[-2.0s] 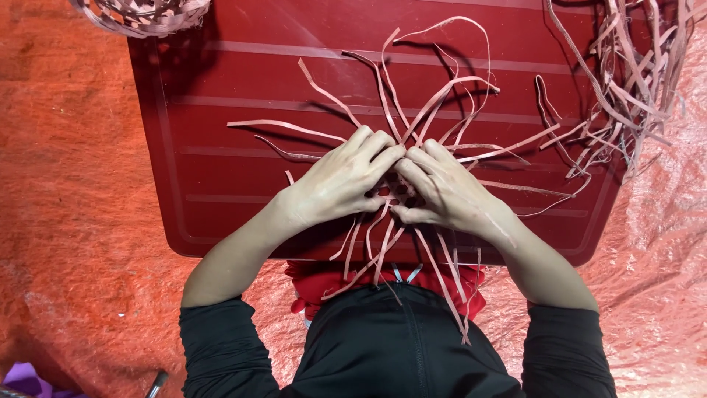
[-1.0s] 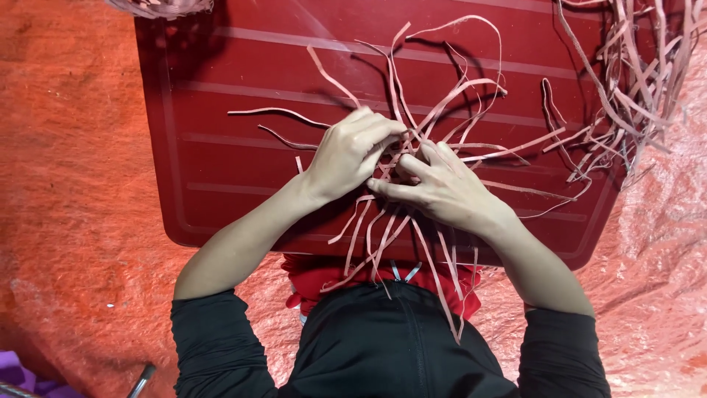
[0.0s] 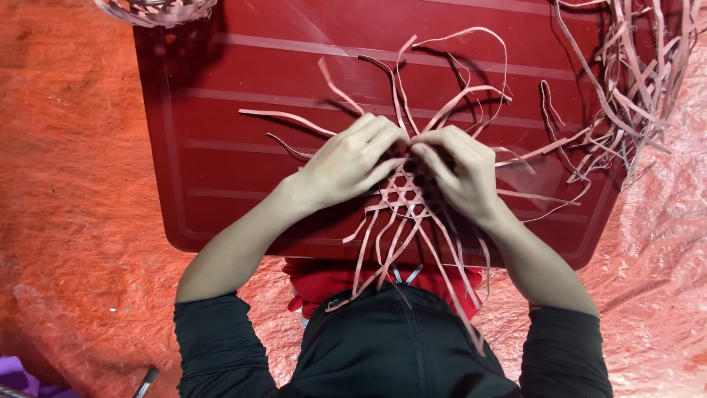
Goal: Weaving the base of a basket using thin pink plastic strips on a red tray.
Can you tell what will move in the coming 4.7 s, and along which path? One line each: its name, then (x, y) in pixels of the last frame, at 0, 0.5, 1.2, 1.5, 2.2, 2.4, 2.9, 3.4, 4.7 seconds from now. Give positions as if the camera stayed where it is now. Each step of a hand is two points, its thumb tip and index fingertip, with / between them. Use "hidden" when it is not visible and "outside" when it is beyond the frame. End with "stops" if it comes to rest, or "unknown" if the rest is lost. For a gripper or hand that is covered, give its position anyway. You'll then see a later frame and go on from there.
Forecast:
pink woven basket base: (403, 185) (404, 185) (408, 181) (410, 181) (422, 180) (424, 182) (420, 185) (420, 186) (424, 196)
left hand: (399, 160)/(403, 141) (391, 174)/(388, 150) (390, 175)/(386, 154) (388, 173)/(388, 153) (392, 168)/(404, 147) (394, 167)/(411, 144) (396, 170)/(417, 147) (394, 174)/(418, 150) (407, 179)/(420, 172)
right hand: (413, 145)/(409, 136) (409, 135)/(405, 135) (420, 127)/(414, 132) (427, 127)/(421, 134) (454, 153)/(448, 136) (444, 151)/(440, 124) (440, 144)/(437, 134) (438, 137)/(437, 138) (423, 167)/(417, 129)

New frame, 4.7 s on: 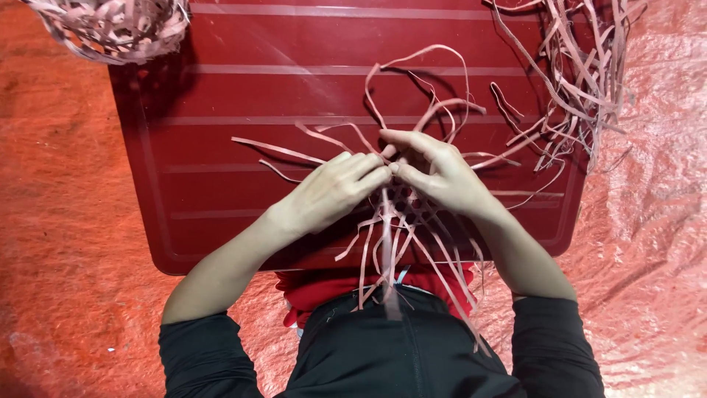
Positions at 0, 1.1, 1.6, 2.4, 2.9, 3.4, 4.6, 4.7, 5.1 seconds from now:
pink woven basket base: (395, 197) (394, 186) (381, 179) (383, 184) (389, 188) (392, 188) (376, 188) (376, 188) (383, 190)
left hand: (379, 182)/(390, 174) (378, 149)/(376, 155) (356, 144)/(350, 149) (378, 155)/(382, 150) (388, 184)/(390, 176) (387, 176)/(385, 171) (368, 152)/(371, 145) (366, 151)/(371, 146) (375, 160)/(376, 157)
right hand: (391, 169)/(381, 134) (394, 144)/(392, 125) (395, 138)/(386, 137) (395, 146)/(382, 120) (400, 170)/(384, 120) (393, 163)/(401, 160) (390, 147)/(389, 145) (390, 148)/(386, 146) (398, 151)/(387, 146)

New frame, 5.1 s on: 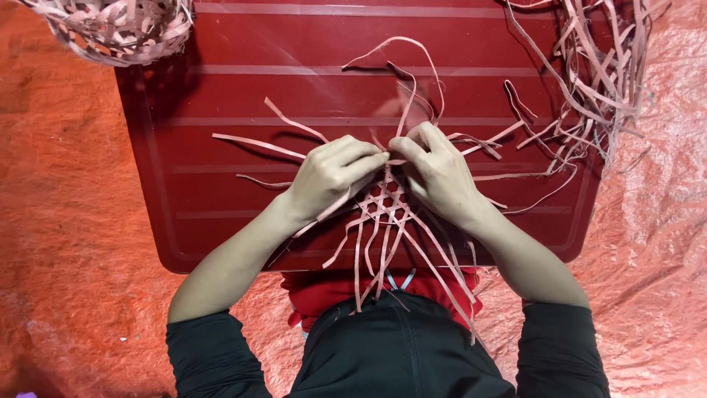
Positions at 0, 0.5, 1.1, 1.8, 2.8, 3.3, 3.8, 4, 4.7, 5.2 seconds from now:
pink woven basket base: (387, 193) (383, 191) (384, 189) (380, 196) (382, 193) (382, 171) (375, 173) (377, 170) (386, 181) (389, 198)
left hand: (379, 163)/(380, 160) (378, 147)/(374, 141) (343, 183)/(356, 167) (377, 156)/(367, 154) (375, 154)/(363, 156) (356, 142)/(343, 145) (356, 146)/(333, 148) (349, 141)/(331, 132) (368, 158)/(371, 122) (377, 170)/(384, 160)
right hand: (403, 154)/(392, 148) (402, 151)/(389, 148) (402, 149)/(396, 145) (397, 152)/(389, 152) (399, 149)/(396, 149) (425, 195)/(423, 179) (404, 204)/(397, 190) (404, 204)/(397, 190) (506, 249)/(471, 222) (407, 191)/(390, 153)

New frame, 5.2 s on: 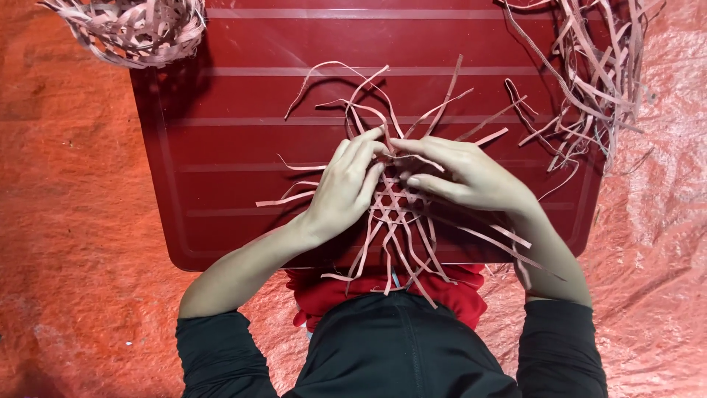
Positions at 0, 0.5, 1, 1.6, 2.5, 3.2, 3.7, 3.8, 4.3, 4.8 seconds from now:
right hand: (411, 183)/(394, 146) (404, 158)/(392, 141) (403, 162)/(383, 143) (418, 175)/(384, 164) (397, 153)/(397, 150) (406, 142)/(406, 151) (413, 146)/(409, 152) (412, 151)/(408, 154) (463, 140)/(470, 120) (396, 156)/(391, 152)

